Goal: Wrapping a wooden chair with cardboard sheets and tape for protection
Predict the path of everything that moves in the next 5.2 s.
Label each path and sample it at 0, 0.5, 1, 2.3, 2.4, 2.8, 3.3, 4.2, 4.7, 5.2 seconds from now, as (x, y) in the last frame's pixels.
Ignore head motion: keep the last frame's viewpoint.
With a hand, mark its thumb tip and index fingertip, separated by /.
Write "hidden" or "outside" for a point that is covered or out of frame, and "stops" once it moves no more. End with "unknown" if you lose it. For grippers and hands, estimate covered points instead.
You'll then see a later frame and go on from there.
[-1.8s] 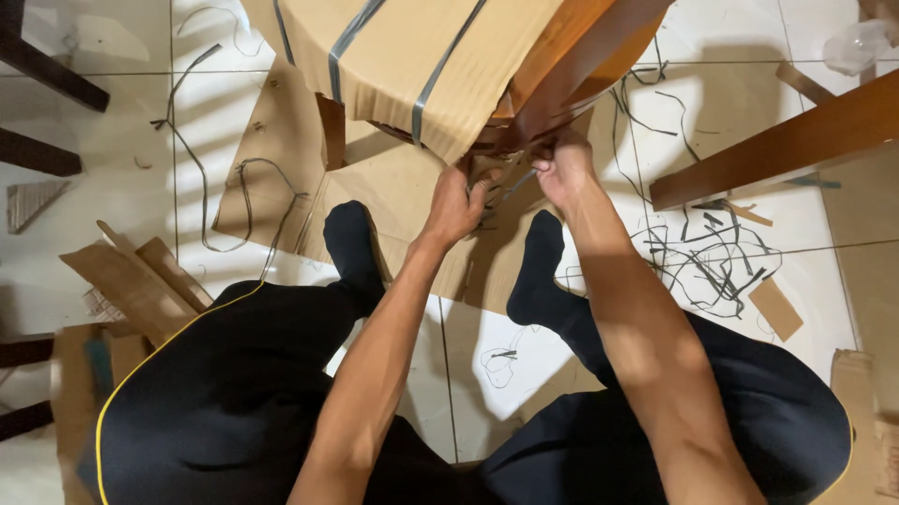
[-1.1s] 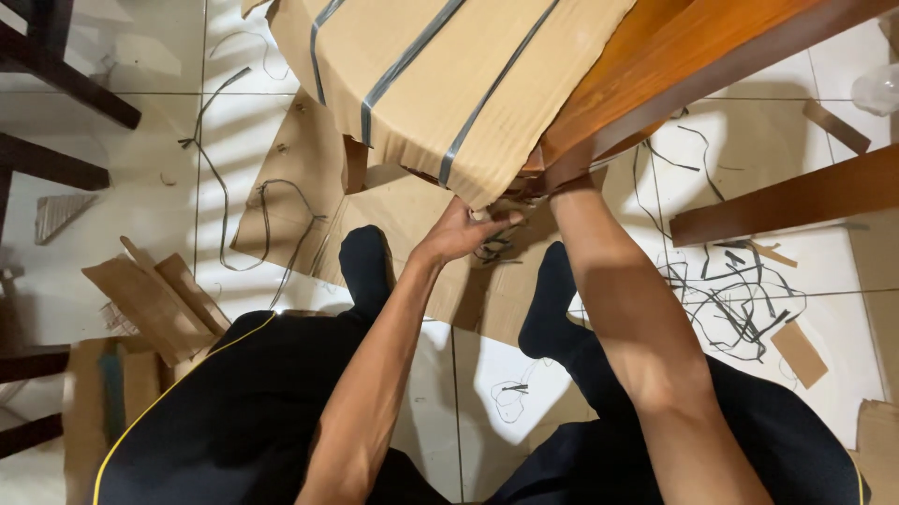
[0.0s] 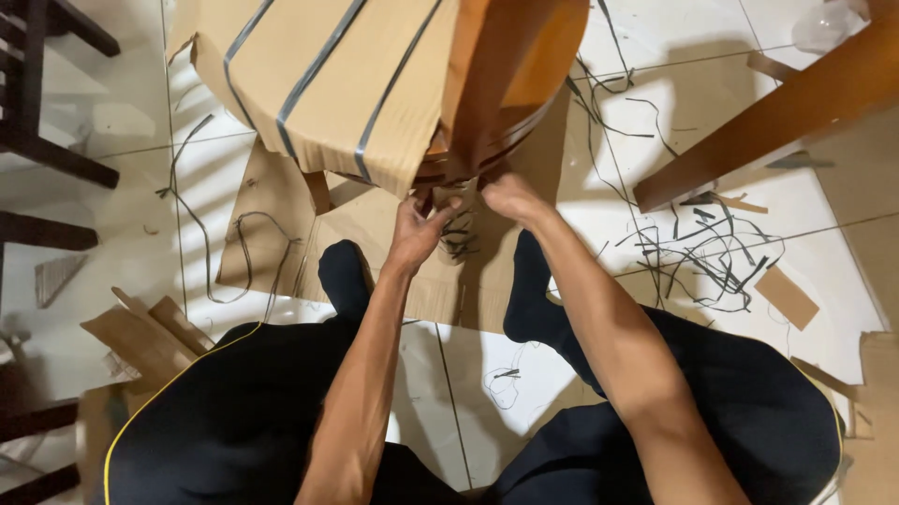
thin dark tying strip: (455, 188) (457, 186) (456, 186) (461, 179) (456, 180) (446, 192) (445, 189) (429, 188) (425, 192) (435, 192)
left hand: (461, 207)/(454, 197) (457, 208)/(452, 203) (461, 207)/(455, 200) (459, 200)/(447, 195) (463, 197)/(444, 180) (454, 198)/(431, 177) (445, 197)/(433, 189) (429, 194)/(425, 191) (433, 218)/(434, 211) (421, 196)/(417, 184)
right hand: (477, 197)/(488, 199) (477, 187)/(484, 178) (483, 191)/(491, 193) (488, 181)/(492, 184) (474, 190)/(473, 187) (456, 201)/(458, 198) (454, 200)/(457, 201) (436, 202)/(434, 204) (442, 192)/(436, 191) (454, 190)/(434, 185)

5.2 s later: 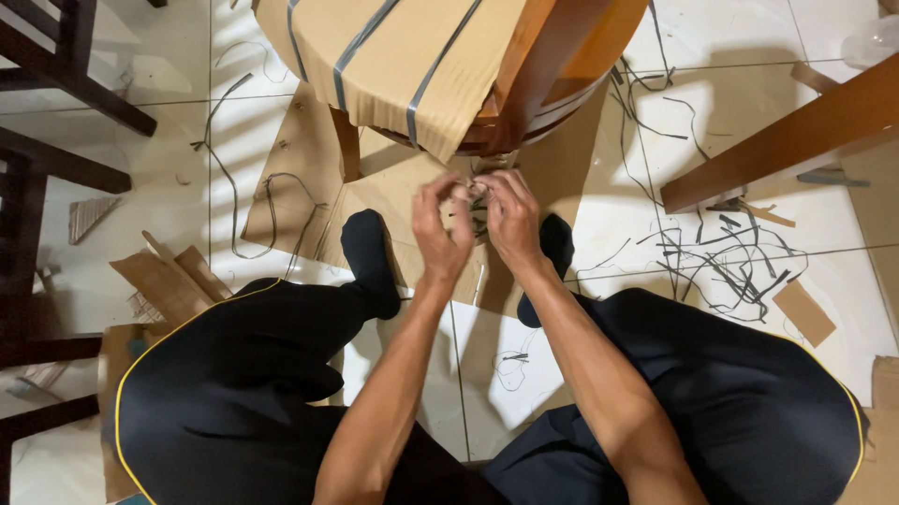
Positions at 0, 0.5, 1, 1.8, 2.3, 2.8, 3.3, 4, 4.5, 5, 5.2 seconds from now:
thin dark tying strip: (475, 185) (470, 179) (495, 190) (495, 189) (495, 185) (497, 176) (491, 169) (505, 178) (485, 178) (486, 187) (483, 192)
left hand: (461, 188)/(460, 175) (475, 185)/(469, 180) (488, 183)/(468, 190) (484, 189)/(478, 181) (492, 177)/(497, 183) (460, 175)/(461, 178) (454, 172)/(452, 173) (459, 176)/(457, 174) (457, 179)/(452, 179) (474, 200)/(479, 199) (483, 200)/(487, 204)
right hand: (492, 187)/(474, 179) (479, 186)/(472, 181) (489, 179)/(495, 184) (490, 180)/(493, 188) (492, 179)/(495, 184) (543, 168)/(530, 169) (538, 161)/(536, 165) (510, 185)/(513, 176) (504, 189)/(499, 187) (493, 185)/(491, 178) (487, 189)/(484, 186)

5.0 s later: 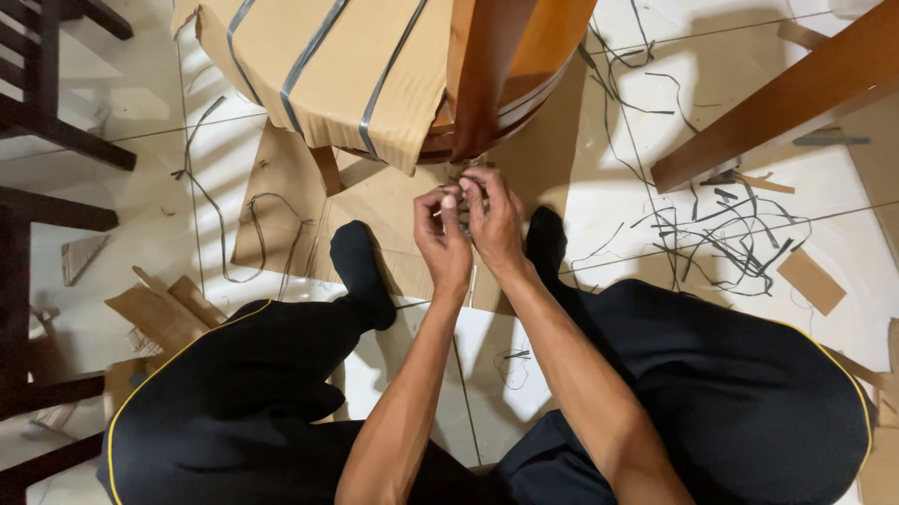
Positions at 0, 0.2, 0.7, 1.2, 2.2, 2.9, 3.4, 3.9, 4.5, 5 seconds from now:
thin dark tying strip: (458, 182) (456, 187) (441, 180) (429, 184) (419, 179) (415, 176) (423, 178) (429, 173) (455, 192) (455, 192)
left hand: (448, 196)/(453, 195) (456, 197)/(460, 199) (448, 184)/(448, 179) (451, 185)/(447, 182) (462, 186)/(455, 175) (448, 180)/(453, 179) (451, 182)/(455, 178) (441, 177)/(442, 176) (420, 241)/(420, 242) (453, 304)/(450, 293)
right hand: (465, 179)/(462, 172) (460, 184)/(456, 181) (462, 184)/(454, 180) (460, 183)/(455, 177) (471, 204)/(464, 183) (455, 183)/(454, 173) (454, 183)/(458, 178) (471, 175)/(475, 174) (506, 254)/(509, 257) (447, 290)/(447, 291)

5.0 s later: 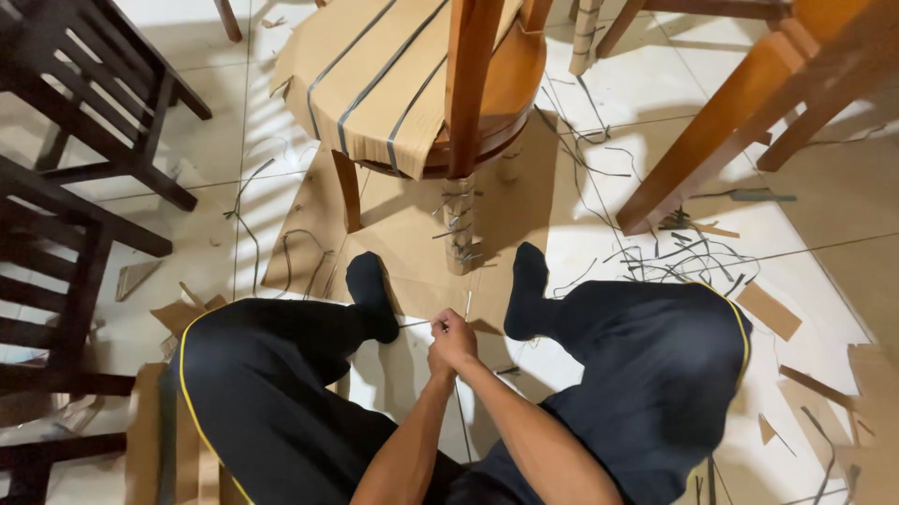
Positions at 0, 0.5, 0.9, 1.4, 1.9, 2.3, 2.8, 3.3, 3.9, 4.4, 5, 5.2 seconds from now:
wooden chair with cardboard-covered seat: (414, 73) (414, 73) (414, 73) (379, 76) (376, 104) (380, 105) (411, 113) (408, 110) (417, 102) (420, 107) (421, 119) (414, 114)
large flat cardboard sheet: (419, 224) (419, 224) (419, 224) (419, 224) (388, 231) (391, 228) (425, 225) (418, 213) (433, 224) (444, 226) (427, 235) (424, 232)
left hand: (449, 342)/(446, 335) (442, 329)/(447, 322) (435, 316)/(437, 310) (285, 166)/(273, 144) (324, 178)/(305, 163) (331, 177)/(320, 163) (361, 180)/(352, 165) (385, 210)/(369, 183) (402, 215)/(390, 182) (413, 241)/(405, 235) (416, 242)/(421, 223) (419, 234)/(402, 207)
right hand: (443, 326)/(443, 327) (432, 311)/(428, 313) (448, 295)/(448, 290) (431, 87)/(460, 90) (426, 77)/(454, 49) (443, 60)/(467, 52) unknown

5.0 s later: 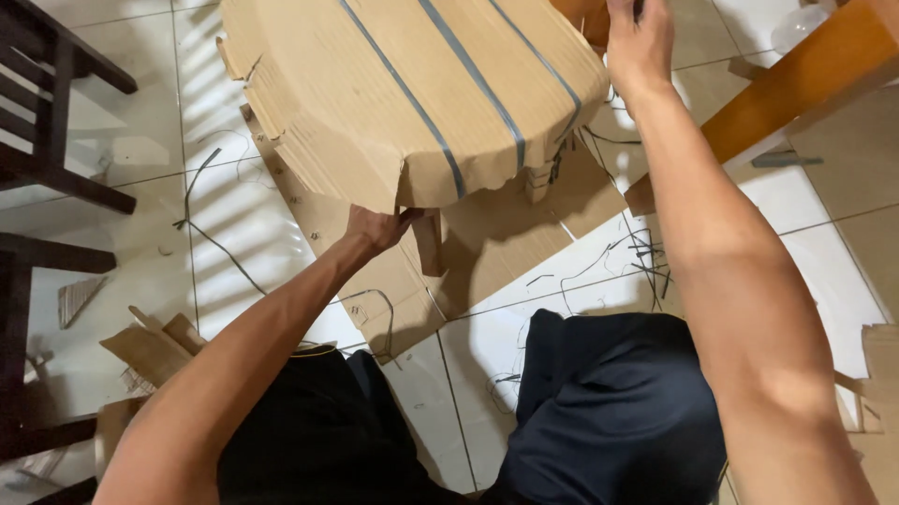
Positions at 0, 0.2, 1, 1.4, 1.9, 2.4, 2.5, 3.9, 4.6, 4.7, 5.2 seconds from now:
wooden chair with cardboard-covered seat: (421, 77) (413, 70) (431, 62) (433, 63) (438, 68) (450, 85) (449, 82) (449, 83) (443, 65) stops
left hand: (417, 214)/(423, 192) (420, 208)/(401, 173) (422, 206)/(408, 186) (421, 210)/(410, 191) (222, 131)/(220, 128) (361, 133)/(286, 101) (353, 134)/(285, 101) (279, 135)/(279, 116) (349, 222)/(336, 199) (345, 222)/(333, 197) (339, 224)/(331, 191)
right hand: outside outside (606, 24)/(601, 53) (607, 26)/(605, 47) (610, 32)/(610, 55) (598, 51)/(668, 25) (599, 52)/(667, 22) (644, 70)/(654, 72) (600, 139)/(602, 137) (602, 126)/(605, 120) (612, 142)/(616, 145)

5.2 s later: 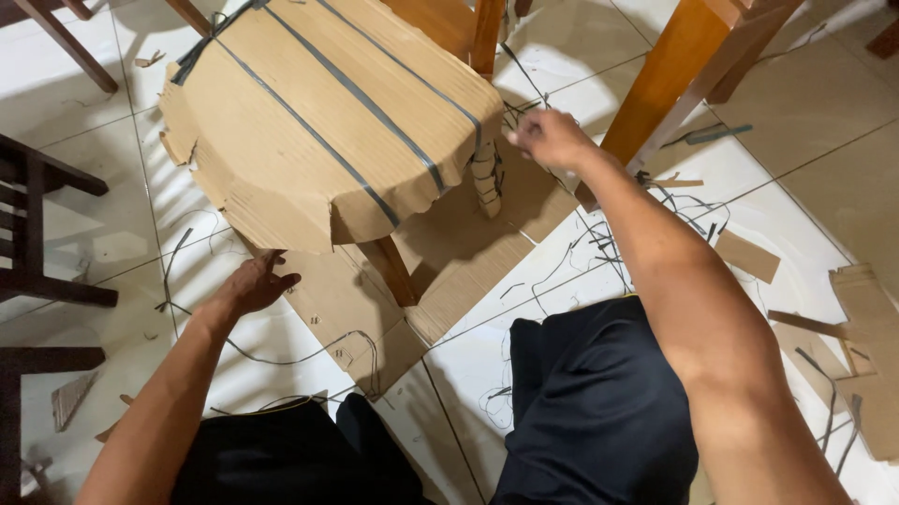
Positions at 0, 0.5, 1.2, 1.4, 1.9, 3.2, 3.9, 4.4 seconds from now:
wooden chair with cardboard-covered seat: (340, 109) (340, 109) (340, 109) (340, 109) (340, 109) (345, 129) stops
left hand: (294, 279)/(283, 251) (297, 275)/(283, 259) (286, 278)/(272, 251) (242, 253)/(227, 233) (201, 214)/(213, 197) (195, 217)/(194, 200) (201, 207)/(202, 202) (200, 211)/(201, 206)
right hand: (513, 142)/(519, 144) (525, 168)/(529, 164) (515, 158)/(520, 155) (514, 161)/(528, 160) (373, 158)/(370, 147) (377, 155)/(365, 135) stops

